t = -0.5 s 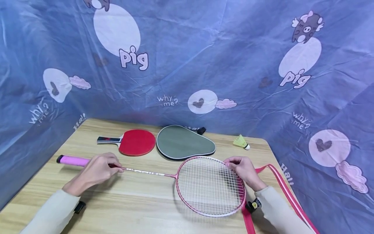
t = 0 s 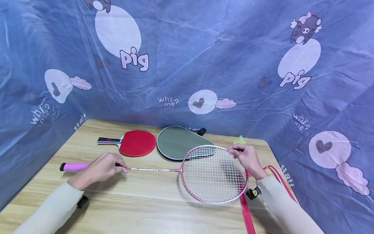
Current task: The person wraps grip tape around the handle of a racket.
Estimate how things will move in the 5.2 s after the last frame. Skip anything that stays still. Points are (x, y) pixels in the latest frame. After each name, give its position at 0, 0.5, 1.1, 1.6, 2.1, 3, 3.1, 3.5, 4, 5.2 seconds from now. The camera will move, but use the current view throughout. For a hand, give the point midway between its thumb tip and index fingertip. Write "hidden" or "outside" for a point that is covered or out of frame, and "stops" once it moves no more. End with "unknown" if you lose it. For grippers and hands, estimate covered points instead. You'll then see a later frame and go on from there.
pink badminton racket: (179, 170) (188, 174) (193, 164) (185, 139) (163, 120) (127, 113) (125, 113) (122, 120) (123, 125) (120, 132)
left hand: (129, 173) (135, 196) (144, 215) (159, 205) (170, 192) (174, 157) (174, 156) (175, 153) (173, 148) (166, 150)
right hand: (233, 151) (233, 140) (248, 118) (235, 136) (211, 153) (190, 173) (190, 172) (193, 168) (196, 165) (193, 166)

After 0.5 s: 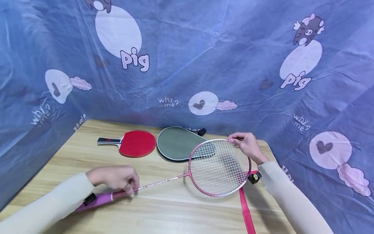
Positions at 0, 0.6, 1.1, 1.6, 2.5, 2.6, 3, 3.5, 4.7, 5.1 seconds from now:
pink badminton racket: (188, 174) (193, 165) (186, 139) (164, 121) (127, 114) (125, 114) (122, 121) (124, 125) (120, 133) (120, 132)
left hand: (135, 197) (145, 216) (160, 206) (170, 193) (174, 158) (174, 157) (175, 154) (173, 149) (167, 151) (167, 151)
right hand: (233, 140) (248, 119) (235, 137) (212, 153) (191, 174) (190, 173) (194, 169) (197, 166) (193, 166) (193, 165)

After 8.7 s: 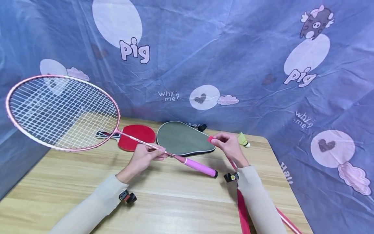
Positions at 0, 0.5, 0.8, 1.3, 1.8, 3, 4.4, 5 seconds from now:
red grip tape strip: (241, 198) (261, 209) (255, 204) (256, 201) (269, 204) (271, 203) (271, 203) (268, 199)
left hand: (167, 151) (167, 151) (167, 150) (168, 150) (179, 155) (185, 158) stops
right hand: (216, 141) (187, 146) (180, 156) (180, 161) (184, 162) (188, 162) (190, 159) (189, 158)

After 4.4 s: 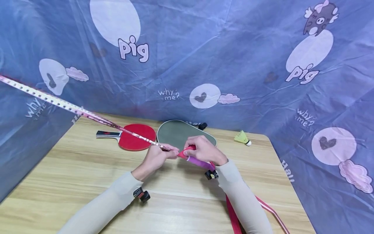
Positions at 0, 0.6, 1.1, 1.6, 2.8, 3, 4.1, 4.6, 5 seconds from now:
red grip tape strip: (258, 200) (256, 196) (249, 189) (247, 185) (254, 192) (254, 192) (255, 191) (229, 198) (229, 197)
left hand: (181, 152) (183, 154) (183, 154) (185, 152) (184, 155) (184, 156) (189, 155) stops

